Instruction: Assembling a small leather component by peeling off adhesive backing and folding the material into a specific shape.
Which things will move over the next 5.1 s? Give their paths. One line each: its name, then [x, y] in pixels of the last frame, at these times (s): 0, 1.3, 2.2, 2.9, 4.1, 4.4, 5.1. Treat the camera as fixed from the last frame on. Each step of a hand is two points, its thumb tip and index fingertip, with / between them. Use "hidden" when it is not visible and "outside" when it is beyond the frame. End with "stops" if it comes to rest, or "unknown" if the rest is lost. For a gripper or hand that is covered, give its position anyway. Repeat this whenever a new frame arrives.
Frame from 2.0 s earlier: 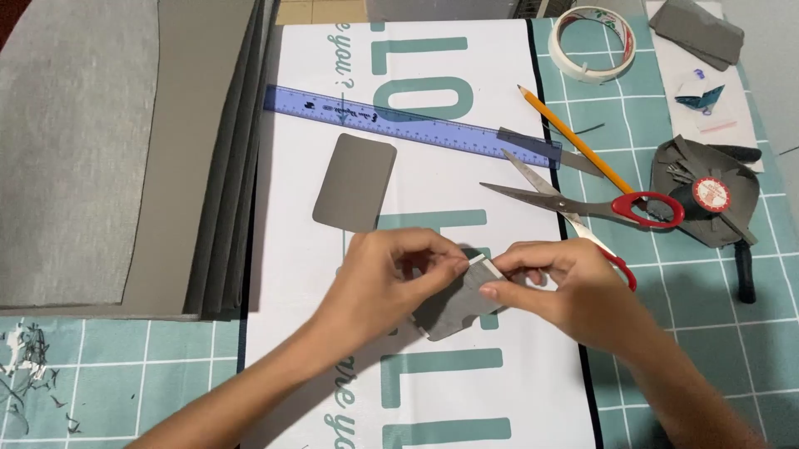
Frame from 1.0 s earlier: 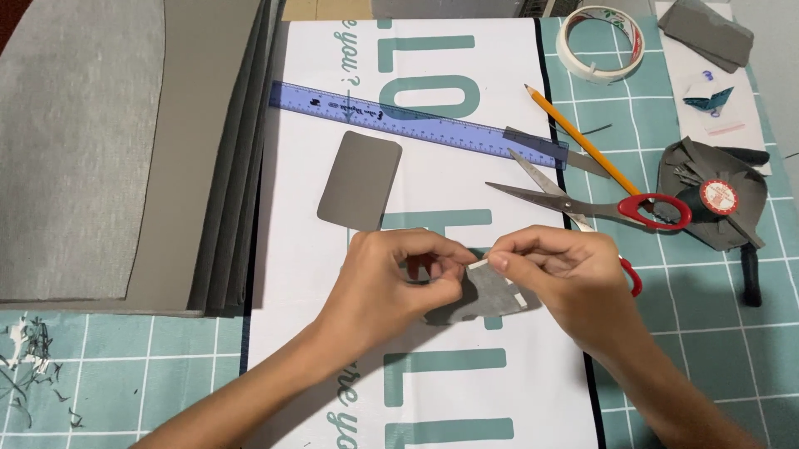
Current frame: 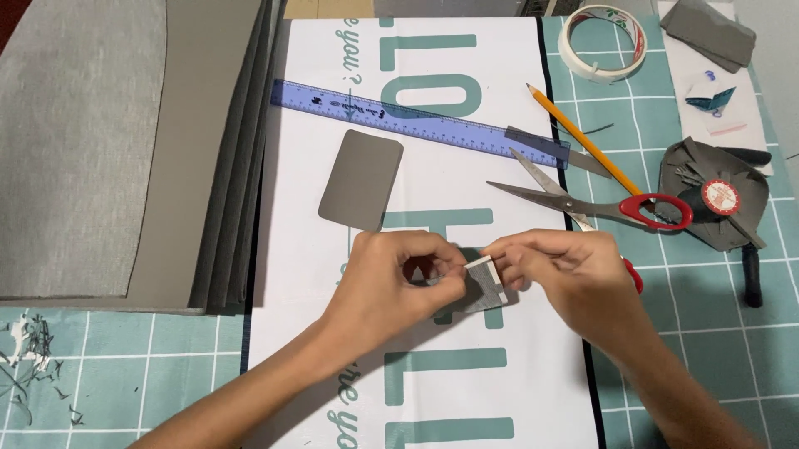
notched gray leather piece: [479, 287] [463, 312] [469, 257] [447, 242] [445, 295] [438, 312] [439, 295]
left hand: [450, 280]/[458, 284] [463, 272]/[471, 270] [428, 234]/[432, 225] [418, 281]/[415, 267] [435, 268]/[436, 244] [431, 268]/[427, 257] [426, 259]/[424, 257]
right hand: [512, 251]/[486, 254] [487, 270]/[472, 272] [492, 257]/[478, 213] [488, 252]/[478, 195] [475, 262]/[461, 239] [463, 275]/[446, 255] [455, 286]/[446, 262]

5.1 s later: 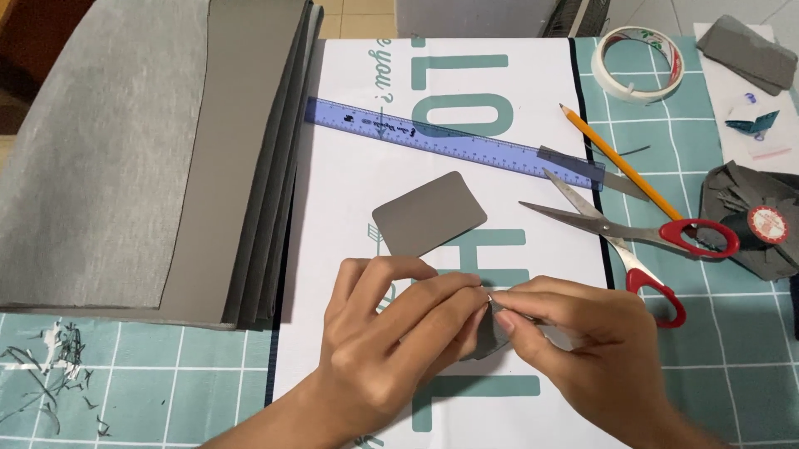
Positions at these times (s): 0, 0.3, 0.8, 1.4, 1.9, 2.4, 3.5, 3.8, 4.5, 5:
notched gray leather piece: [488, 332] [489, 332] [489, 332] [489, 331] [488, 327] [487, 322] [485, 321] [488, 318] [479, 310] [475, 311]
left hand: [482, 297]/[478, 294] [485, 301]/[481, 294] [483, 297]/[481, 291] [485, 297]/[481, 291] [475, 293]/[478, 289] [472, 291]/[468, 292] [488, 303]/[498, 299] [473, 303]/[489, 287] [451, 290]/[456, 279] [463, 316]/[450, 260]
right hand: [498, 320]/[490, 294] [500, 322]/[491, 294] [502, 320]/[498, 302] [502, 319]/[488, 293] [502, 318]/[489, 293] [505, 314]/[488, 303] [498, 307]/[499, 296] [775, 182]/[780, 173] [735, 188]/[735, 174] [488, 301]/[495, 266]

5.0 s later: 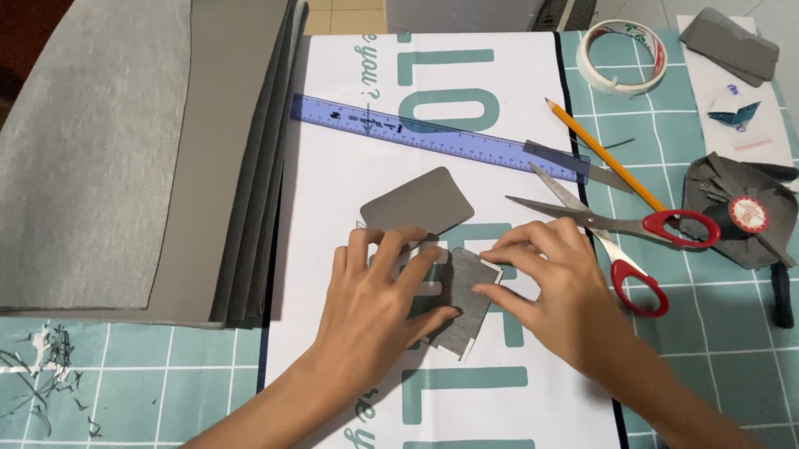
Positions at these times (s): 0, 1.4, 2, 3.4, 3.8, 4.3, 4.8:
notched gray leather piece: [463, 301] [476, 335] [471, 325] stops
left hand: [452, 306]/[438, 251] [460, 292]/[462, 282] [463, 290]/[462, 284] [465, 296]/[462, 297] [473, 299]/[464, 287] [465, 291]/[460, 292] [471, 296]/[462, 294]
right hand: [476, 291]/[482, 256] [483, 305]/[481, 288] [483, 306]/[479, 292] [486, 308]/[483, 300] [493, 305]/[487, 296] [486, 304]/[483, 291] [483, 302]/[478, 300]

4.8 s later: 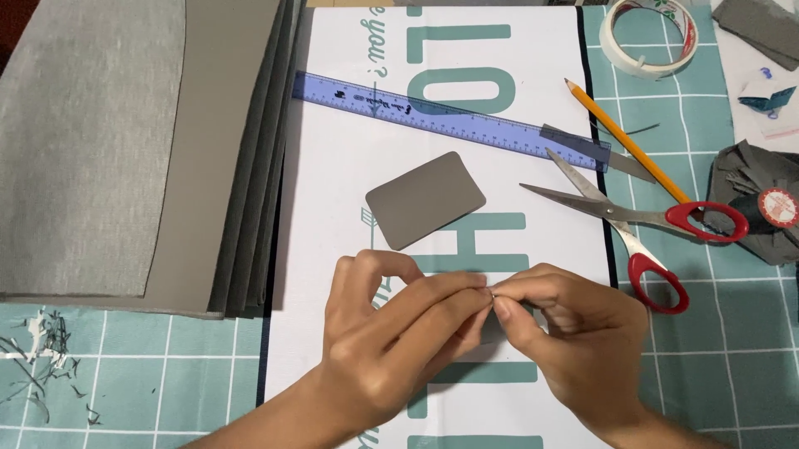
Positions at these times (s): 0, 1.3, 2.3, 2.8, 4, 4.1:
notched gray leather piece: [492, 329] [495, 325] [496, 321] [490, 287] [478, 319] [480, 320]
white tape backing strip: hidden hidden [493, 285] [231, 307] [121, 350] [121, 350]
left hand: [489, 298]/[478, 295] [480, 291]/[484, 287] [468, 294]/[468, 296] [97, 328]/[80, 313] [460, 302]/[462, 305] [452, 295]/[458, 298]
right hand: [497, 300]/[492, 298] [500, 296]/[505, 288] [504, 296]/[506, 294] [533, 257]/[515, 237] [487, 316]/[481, 239] [489, 309]/[475, 289]

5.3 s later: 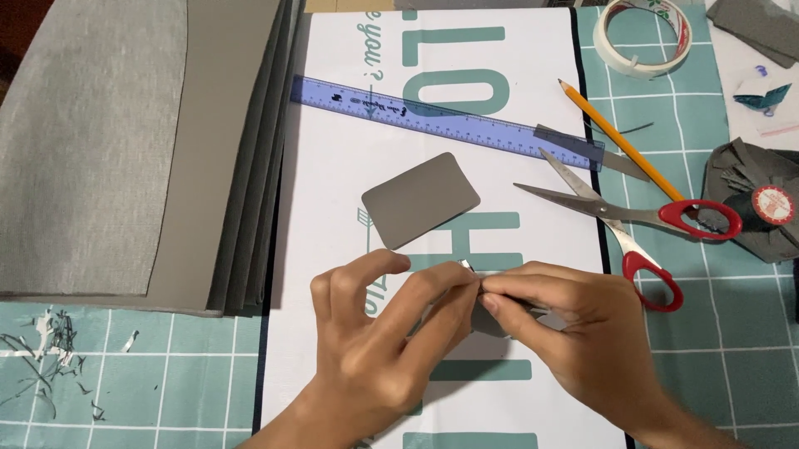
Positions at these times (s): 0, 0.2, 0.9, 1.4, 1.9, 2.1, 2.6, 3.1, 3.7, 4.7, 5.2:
notched gray leather piece: [487, 314] [487, 315] [472, 297] [486, 298] [461, 311] [451, 296] [487, 309] [490, 311] [491, 309] [493, 312] [473, 312]
left hand: [456, 270]/[472, 288] [461, 266]/[473, 285] [402, 249]/[388, 251] [77, 369]/[45, 354] [444, 314]/[425, 237] [421, 300]/[401, 234] [471, 278]/[470, 292] [473, 287]/[477, 290] [473, 287]/[474, 287] [476, 286]/[471, 289] [96, 375]/[98, 363]
right hand: [487, 301]/[477, 281] [487, 301]/[478, 281] [498, 290]/[490, 291] [512, 272]/[504, 242] [496, 301]/[489, 226] [501, 305]/[495, 271] [498, 300]/[488, 281] [497, 300]/[490, 290] [497, 305]/[489, 294] [497, 304]/[489, 288] [517, 276]/[503, 256]

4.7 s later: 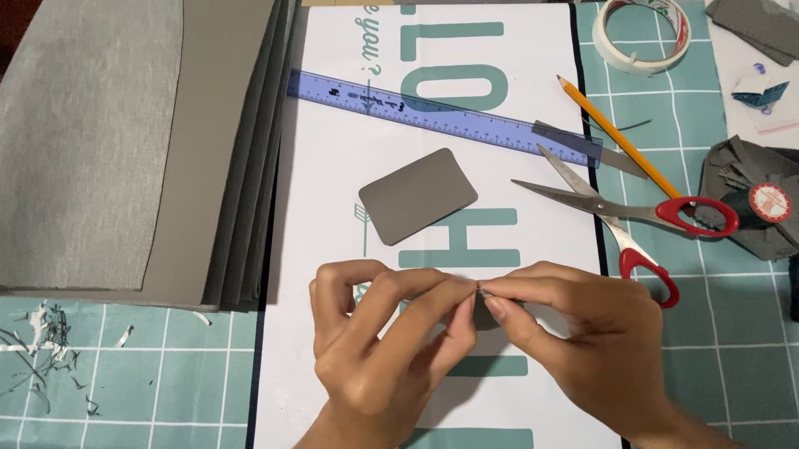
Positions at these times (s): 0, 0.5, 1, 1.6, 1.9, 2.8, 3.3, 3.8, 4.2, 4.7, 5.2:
notched gray leather piece: [487, 311] [469, 311] [468, 316] [475, 329] [462, 336] [477, 290] [481, 307] [482, 308] [486, 310] [488, 310] [478, 294]
left hand: [470, 285]/[465, 288] [90, 372]/[92, 360] [165, 410]/[123, 308] [483, 314]/[489, 269] [477, 313]/[490, 261] [455, 284]/[443, 262] [471, 271]/[477, 282] [478, 271]/[478, 280] [471, 276]/[473, 287] [472, 277]/[469, 297] [92, 373]/[77, 367]
right hand: [492, 303]/[483, 287] [513, 275]/[499, 255] [510, 270]/[500, 239] [501, 282]/[492, 253] [512, 276]/[494, 260] [512, 287]/[497, 270] [501, 299]/[490, 282] [500, 299]/[491, 281] [500, 297]/[492, 284] [503, 301]/[493, 286] [515, 281]/[505, 223]

